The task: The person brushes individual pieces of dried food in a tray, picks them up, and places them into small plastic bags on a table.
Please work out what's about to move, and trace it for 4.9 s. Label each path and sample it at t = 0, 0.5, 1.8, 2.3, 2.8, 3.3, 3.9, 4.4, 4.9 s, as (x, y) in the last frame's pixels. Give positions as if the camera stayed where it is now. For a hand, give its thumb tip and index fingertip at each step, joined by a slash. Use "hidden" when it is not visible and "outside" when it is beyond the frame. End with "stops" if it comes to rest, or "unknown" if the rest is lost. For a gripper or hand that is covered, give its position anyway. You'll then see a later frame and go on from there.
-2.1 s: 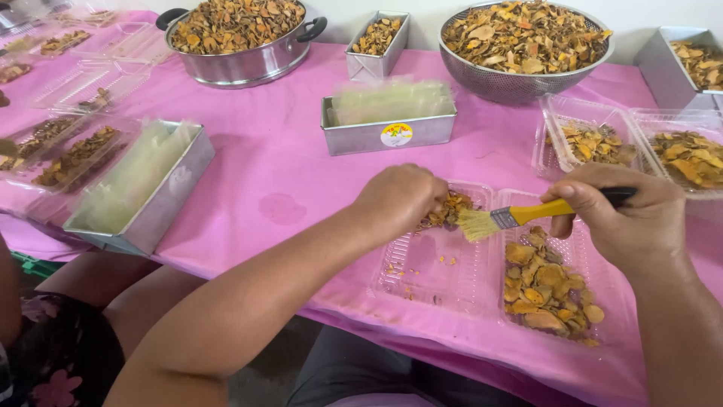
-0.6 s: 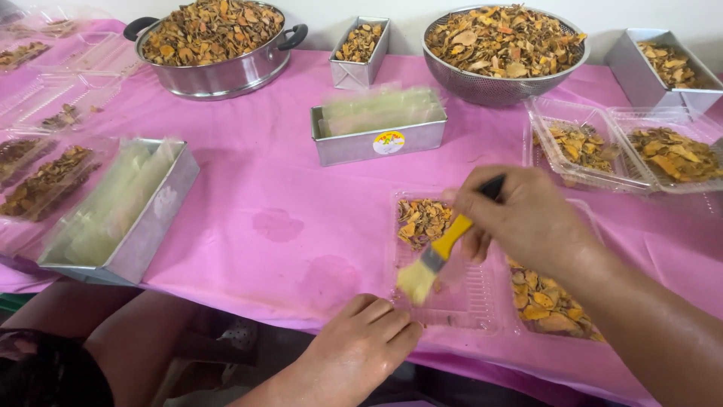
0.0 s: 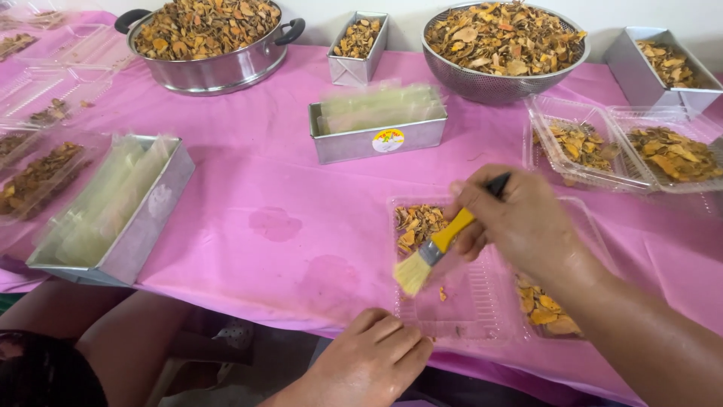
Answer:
yellow-handled brush: (447, 233) (481, 242) hidden hidden (639, 266) (594, 238) (546, 212) (593, 256) (588, 245)
clear plastic clamshell tray: (499, 269) (500, 276) (454, 285) (429, 245) (469, 266) stops
bunch of small dried orange slices: (420, 227) (420, 227) (380, 280) (411, 312) (533, 308) (542, 301) stops
left hand: (418, 351)/(427, 340) (425, 353)/(428, 354) (415, 217)/(438, 226) (363, 258)/(364, 254) (474, 318)/(448, 325) (453, 341)/(477, 316) (458, 337)/(483, 314) (451, 342)/(481, 319) (448, 346)/(481, 319)
right hand: (451, 186)/(450, 211) (482, 200)/(482, 223) unknown

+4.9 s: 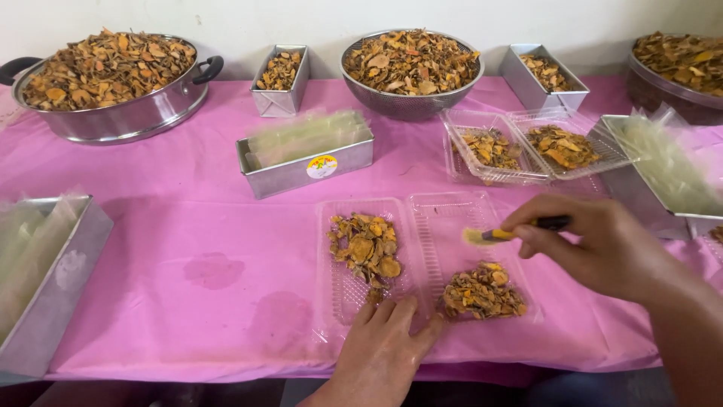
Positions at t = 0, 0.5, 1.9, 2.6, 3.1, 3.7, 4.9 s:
yellow-handled brush: (514, 232) (382, 255) (376, 280) stops
small clear zip bag: hidden hidden hidden (436, 154) (704, 75) (669, 137) (589, 103)
left hand: (412, 351)/(437, 317) (424, 349)/(439, 332) (380, 215)/(402, 199) (427, 165)/(411, 83) (412, 161)/(393, 111) (390, 173)/(406, 136) (439, 181)/(434, 106)
right hand: (522, 242)/(506, 232) (408, 307)/(383, 284) (709, 159)/(704, 172) (470, 134)/(462, 144) outside (679, 151)/(688, 157) (644, 103)/(651, 95)

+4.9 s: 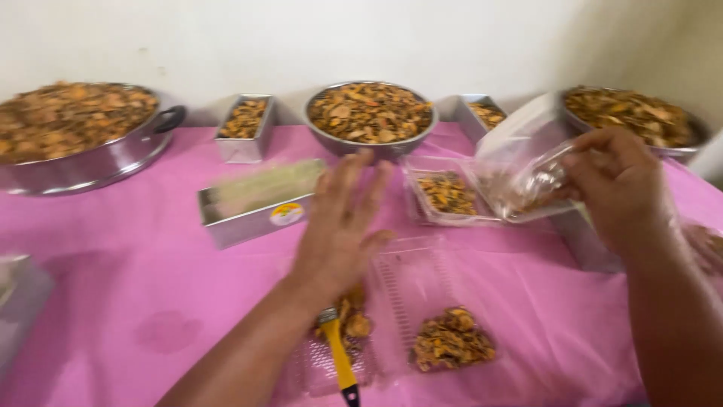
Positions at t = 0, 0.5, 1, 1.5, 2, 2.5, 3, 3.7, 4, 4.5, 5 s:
small clear zip bag: (525, 161) (402, 201) (413, 215) (415, 219) (423, 224) (432, 212) (408, 241) (406, 230) (418, 256) (412, 271) (393, 269)
left hand: (397, 235)/(385, 170) (401, 253)/(375, 158) (416, 276)/(370, 156) (410, 257)/(390, 172) (406, 288)/(386, 169) (396, 279)/(379, 163) (424, 301)/(403, 186) (428, 289)/(439, 216) (428, 320)/(428, 193) (437, 319)/(436, 210) (412, 309)/(417, 201)
right hand: (571, 162)/(575, 156) (420, 176)/(396, 170) (433, 204)/(408, 186) (411, 219)/(401, 218) (399, 214)/(393, 221) (434, 209)/(410, 200) (386, 233)/(379, 246) (404, 236)/(407, 253) (400, 255)/(397, 256) (396, 294)/(375, 252) (465, 340)/(430, 311)

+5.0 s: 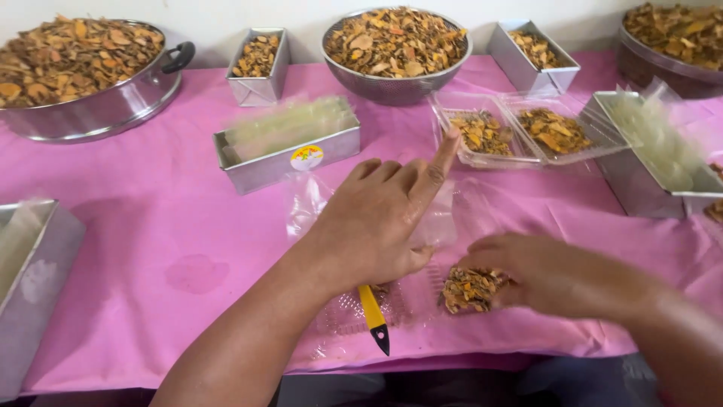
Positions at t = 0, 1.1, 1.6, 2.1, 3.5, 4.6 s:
small clear zip bag: (424, 217) (417, 214) (411, 207) (396, 196) (375, 155) (422, 139)
bunch of small dried orange slices: (472, 289) (465, 208) (425, 204) (407, 195) (375, 173) (405, 173)
left hand: (443, 259)/(455, 138) (420, 255)/(435, 135) (434, 236)/(422, 110) (430, 212)/(396, 91) (291, 168)/(437, 121) (394, 168)/(419, 174)
right hand: (497, 291)/(459, 262) (463, 206)/(443, 192) (429, 195)/(423, 202) (428, 163)/(412, 178) (414, 100)/(439, 108) (447, 112)/(439, 122)

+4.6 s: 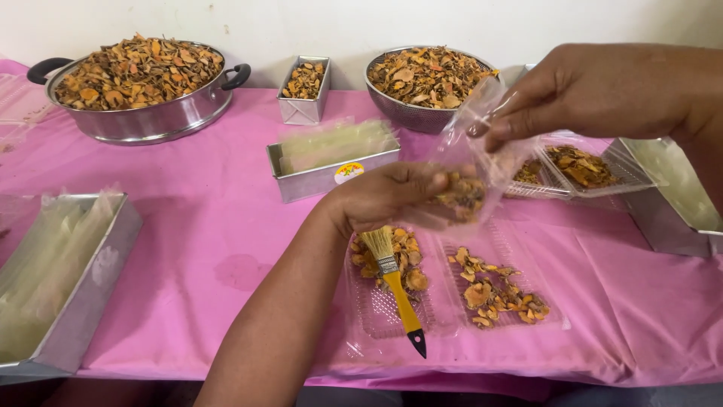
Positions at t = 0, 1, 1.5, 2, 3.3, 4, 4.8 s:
small clear zip bag: (469, 164) (463, 170) (447, 166) (450, 186) (459, 197) (468, 179) (400, 171)
bunch of small dried orange slices: (460, 192) (452, 205) hidden hidden hidden hidden (403, 191)
left hand: (442, 188)/(461, 195) (464, 179)/(448, 126) (476, 220)/(428, 108) (458, 219)/(438, 154) (463, 245)/(456, 160) (480, 230)/(455, 149) (394, 147)/(417, 112)
right hand: (497, 142)/(484, 150) (476, 155)/(499, 172) (444, 149)/(432, 167) (455, 168)/(443, 180) (535, 194)/(512, 174) (492, 180)/(483, 146) (491, 286)/(474, 252)

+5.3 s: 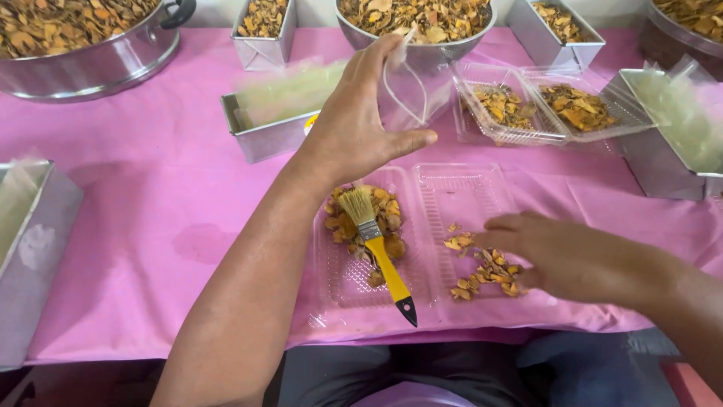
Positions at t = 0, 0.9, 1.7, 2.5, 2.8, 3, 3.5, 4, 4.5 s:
small clear zip bag: (409, 96) (435, 109) (448, 139) (450, 131) (390, 92) (383, 94) (411, 102) (426, 101) (433, 109)
bunch of small dried orange slices: hidden hidden hidden hidden (401, 134) (386, 138) (390, 127) hidden hidden
left hand: (435, 141)/(399, 38) (459, 170)/(438, 53) (473, 195)/(459, 91) (477, 181)/(462, 90) (398, 93)/(422, 44) (392, 86)/(401, 40) (443, 142)/(422, 41) (446, 154)/(422, 43) (447, 170)/(428, 53)
right hand: (521, 271)/(468, 245) (461, 254)/(445, 246) (465, 142)/(455, 125) (473, 101)/(460, 106) (513, 134)/(493, 112) (509, 274)/(471, 241) (460, 272)/(441, 237) (453, 295)/(437, 282) (453, 283)/(439, 274)

